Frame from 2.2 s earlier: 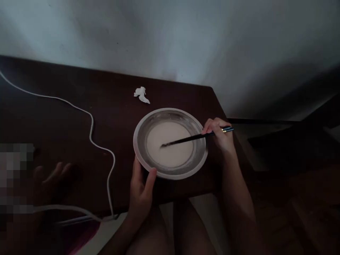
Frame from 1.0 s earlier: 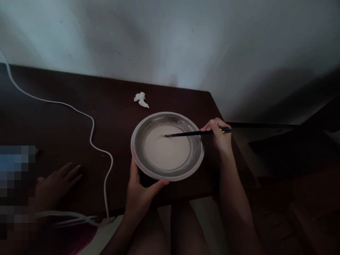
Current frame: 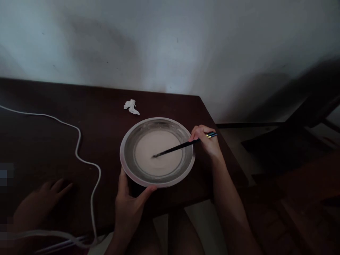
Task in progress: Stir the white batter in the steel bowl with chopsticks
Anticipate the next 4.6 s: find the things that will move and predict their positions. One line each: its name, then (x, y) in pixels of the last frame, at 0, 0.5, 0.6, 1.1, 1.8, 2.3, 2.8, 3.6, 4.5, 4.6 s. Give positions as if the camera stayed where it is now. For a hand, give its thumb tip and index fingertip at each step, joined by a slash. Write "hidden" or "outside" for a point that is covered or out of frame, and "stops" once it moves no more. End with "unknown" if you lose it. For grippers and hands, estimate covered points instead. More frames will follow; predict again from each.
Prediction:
pair of black chopsticks: (185, 145) (188, 136) (197, 137) (188, 145) (196, 143) (184, 141) (191, 137) (194, 137) (199, 139) (193, 143)
left hand: (154, 178)/(129, 159) (157, 180)/(129, 160) (157, 180)/(129, 160) (157, 180)/(128, 159) (157, 182)/(129, 160) (156, 181)/(127, 159) (136, 176)/(126, 160) stops
right hand: (196, 128)/(196, 139) (199, 124)/(199, 135) (207, 121)/(205, 134) (199, 127)/(199, 139) (205, 123)/(203, 137) (195, 128)/(195, 138) (202, 123)/(201, 134) (204, 121)/(202, 134) (207, 121)/(205, 135) (201, 125)/(200, 138)

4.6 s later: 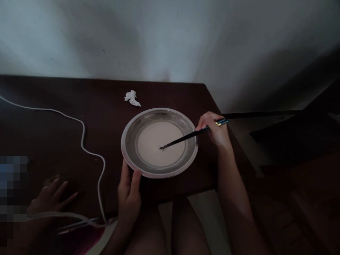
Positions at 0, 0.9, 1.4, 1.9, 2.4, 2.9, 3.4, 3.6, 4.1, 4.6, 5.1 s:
pair of black chopsticks: (194, 134) (187, 134) (191, 129) (198, 130) (200, 132) (194, 135) (189, 134) (201, 128) (202, 130) (196, 134) (190, 133)
right hand: (204, 114)/(202, 128) (198, 117)/(198, 130) (201, 115)/(201, 127) (207, 111)/(206, 126) (208, 112)/(207, 128) (203, 116)/(203, 130) (199, 118)/(199, 129) (211, 108)/(209, 124) (211, 109)/(209, 126) (205, 113)/(205, 129) (199, 117)/(200, 129)

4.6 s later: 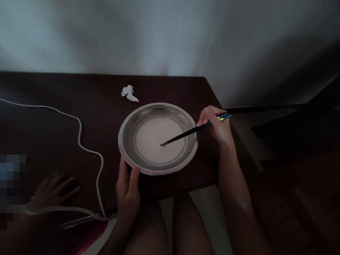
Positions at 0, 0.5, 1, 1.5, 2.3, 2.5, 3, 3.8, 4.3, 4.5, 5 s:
pair of black chopsticks: (196, 130) (190, 129) (189, 124) (197, 123) (196, 123) (191, 129) (195, 124) (197, 123) (198, 128) (193, 124) (199, 127)
right hand: (205, 107)/(205, 124) (199, 111)/(200, 124) (198, 110)/(199, 123) (206, 105)/(205, 120) (205, 106)/(204, 121) (201, 110)/(201, 124) (205, 107)/(204, 121) (207, 106)/(206, 121) (206, 109)/(206, 124) (202, 109)/(202, 122) (207, 107)/(206, 123)

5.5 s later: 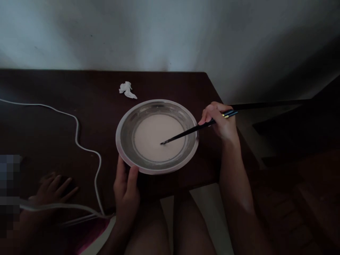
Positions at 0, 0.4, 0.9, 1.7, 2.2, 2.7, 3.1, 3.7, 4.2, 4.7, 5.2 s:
pair of black chopsticks: (199, 127) (202, 125) (199, 127) (201, 123) (192, 128) (193, 124) (193, 123) (197, 127) (192, 123) (197, 122) (199, 122)

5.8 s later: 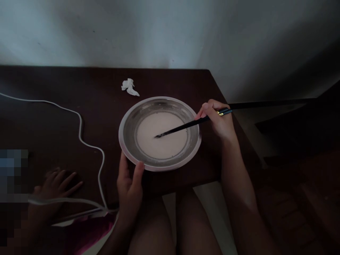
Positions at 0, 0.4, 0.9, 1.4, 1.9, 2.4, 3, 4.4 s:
pair of black chopsticks: (194, 123) (198, 124) (191, 126) (200, 144) (198, 154) (215, 155) (194, 160) (215, 158)
left hand: (142, 159)/(127, 143) (142, 160)/(128, 144) (143, 162)/(130, 145) (150, 163)/(133, 146) (141, 171)/(129, 153) (135, 170)/(129, 153) (136, 170)/(129, 153) (135, 170)/(127, 155)
right hand: (203, 103)/(204, 118) (209, 101)/(208, 116) (204, 102)/(202, 118) (219, 119)/(212, 137) (216, 135)/(211, 153) (232, 135)/(221, 153) (211, 137)/(205, 155) (235, 132)/(223, 152)

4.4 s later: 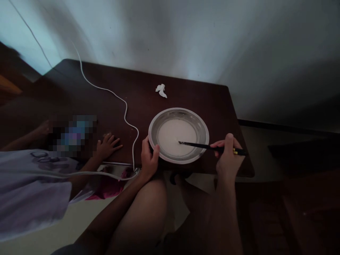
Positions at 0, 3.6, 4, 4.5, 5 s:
pair of black chopsticks: (211, 147) (201, 142) (198, 143) (202, 141) (208, 141)
right hand: (228, 133)/(218, 145) (219, 128)/(210, 140) (212, 130)/(206, 141) (214, 131)/(208, 142) (221, 130)/(213, 141)

